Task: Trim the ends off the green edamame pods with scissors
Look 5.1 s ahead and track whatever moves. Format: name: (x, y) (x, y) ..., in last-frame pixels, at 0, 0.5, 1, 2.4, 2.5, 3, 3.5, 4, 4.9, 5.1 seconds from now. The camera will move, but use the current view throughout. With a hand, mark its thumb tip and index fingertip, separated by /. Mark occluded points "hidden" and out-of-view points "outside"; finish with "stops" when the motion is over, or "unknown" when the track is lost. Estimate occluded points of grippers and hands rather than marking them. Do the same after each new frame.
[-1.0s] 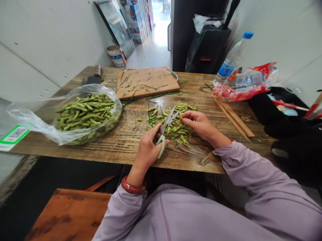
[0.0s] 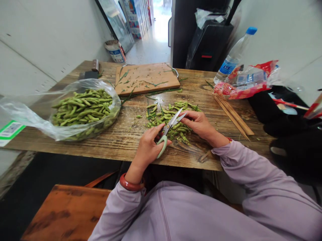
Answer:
scissors with pale green handles: (167, 131) (166, 131) (166, 132) (161, 127) (161, 127) (162, 128) (161, 129) (164, 129) (167, 131) (166, 131)
green edamame pod: hidden hidden hidden hidden (182, 119) (185, 114) (184, 109) (181, 115) (180, 121) (180, 120)
left hand: (169, 140)/(166, 124) (168, 138)/(166, 127) (167, 138)/(166, 128) (164, 135)/(160, 125) (163, 135)/(160, 125) (163, 135)/(160, 125) (164, 135)/(160, 125) (166, 137)/(164, 125) stops
right hand: (178, 120)/(175, 119) (177, 122)/(174, 124) (178, 121)/(176, 123) (181, 123)/(180, 123) (182, 122)/(180, 121) (182, 114)/(184, 116) (184, 110)/(184, 111) (180, 118)/(178, 117) (177, 122)/(175, 123) (177, 121)/(176, 123)

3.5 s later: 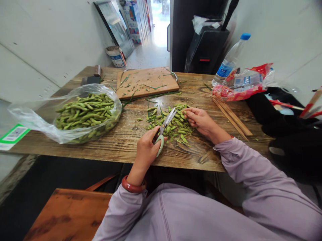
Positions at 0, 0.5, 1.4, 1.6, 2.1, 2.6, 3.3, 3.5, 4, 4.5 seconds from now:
green edamame pod: (183, 111) (181, 117) (180, 123) (180, 122) (181, 124) (179, 120) (181, 115) (181, 117) (179, 122) (179, 123)
left hand: (164, 137)/(161, 128) (167, 139)/(164, 127) (168, 140)/(166, 130) (169, 140)/(167, 130) (170, 141)/(167, 128) (167, 138)/(165, 128) (166, 138)/(165, 128) (168, 139)/(166, 129) stops
right hand: (184, 112)/(183, 113) (180, 120)/(178, 119) (177, 124)/(176, 125) (177, 123)/(176, 124) (175, 126)/(174, 126) (178, 120)/(177, 120) (183, 118)/(180, 115) (181, 120)/(177, 118) (176, 124)/(174, 125) (175, 124)/(175, 126)

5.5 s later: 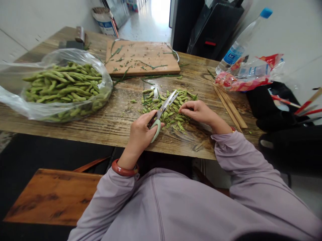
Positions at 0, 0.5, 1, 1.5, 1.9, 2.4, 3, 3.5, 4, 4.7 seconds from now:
green edamame pod: hidden (181, 108) (181, 102) (181, 105) (180, 106) (177, 106) (182, 101) (180, 104) stops
left hand: (159, 123)/(159, 112) (161, 123)/(159, 112) (164, 125)/(161, 112) stops
right hand: (181, 111)/(179, 114) (181, 111)/(181, 111) (180, 104)/(180, 103) (176, 107)/(176, 107) (175, 108)/(174, 110) (176, 109)/(175, 109) (183, 102)/(183, 100) (178, 104)/(179, 104) (179, 105)/(176, 107) (179, 105)/(177, 108)

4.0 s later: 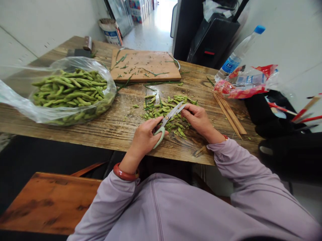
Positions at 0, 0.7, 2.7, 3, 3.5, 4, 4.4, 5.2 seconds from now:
scissors with pale green handles: (165, 123) (165, 123) hidden (159, 118) (160, 119) stops
green edamame pod: (182, 110) (182, 110) (192, 112) hidden hidden hidden hidden hidden
right hand: (180, 111)/(177, 113) (180, 110)/(178, 113) (187, 101)/(189, 111) (176, 122)/(178, 123) (177, 123)/(179, 123) (179, 112)/(179, 112) (180, 113)/(182, 110) (178, 114)/(175, 113)

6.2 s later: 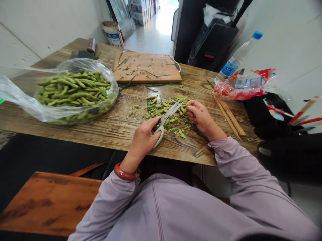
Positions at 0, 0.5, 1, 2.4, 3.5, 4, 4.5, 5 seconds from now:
green edamame pod: (186, 106) (178, 113) (178, 119) (184, 108) (182, 113) (182, 113) (181, 115) (182, 110)
right hand: (185, 107)/(187, 108) (179, 114)/(178, 115) (179, 121)/(177, 119) (185, 108)/(183, 110) (180, 114)/(180, 118) (179, 115)/(179, 118) (178, 117)/(180, 120) (184, 109)/(183, 111)

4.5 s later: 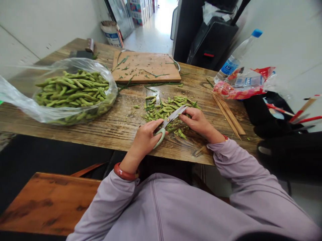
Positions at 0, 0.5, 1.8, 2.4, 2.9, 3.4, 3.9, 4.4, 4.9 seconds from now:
green edamame pod: (181, 114) (181, 109) (182, 112) (182, 112) (192, 111) hidden hidden hidden hidden
left hand: (166, 132)/(165, 122) (164, 129)/(163, 119) (167, 133)/(165, 120) (166, 131)/(165, 123) (162, 128)/(160, 117) stops
right hand: (178, 116)/(179, 119) (183, 109)/(182, 110) (180, 110)/(180, 111) (180, 109)/(179, 112) (187, 103)/(188, 110) (174, 124)/(174, 126) (176, 123)/(176, 124) (186, 106)/(183, 107) (185, 111)/(185, 111)

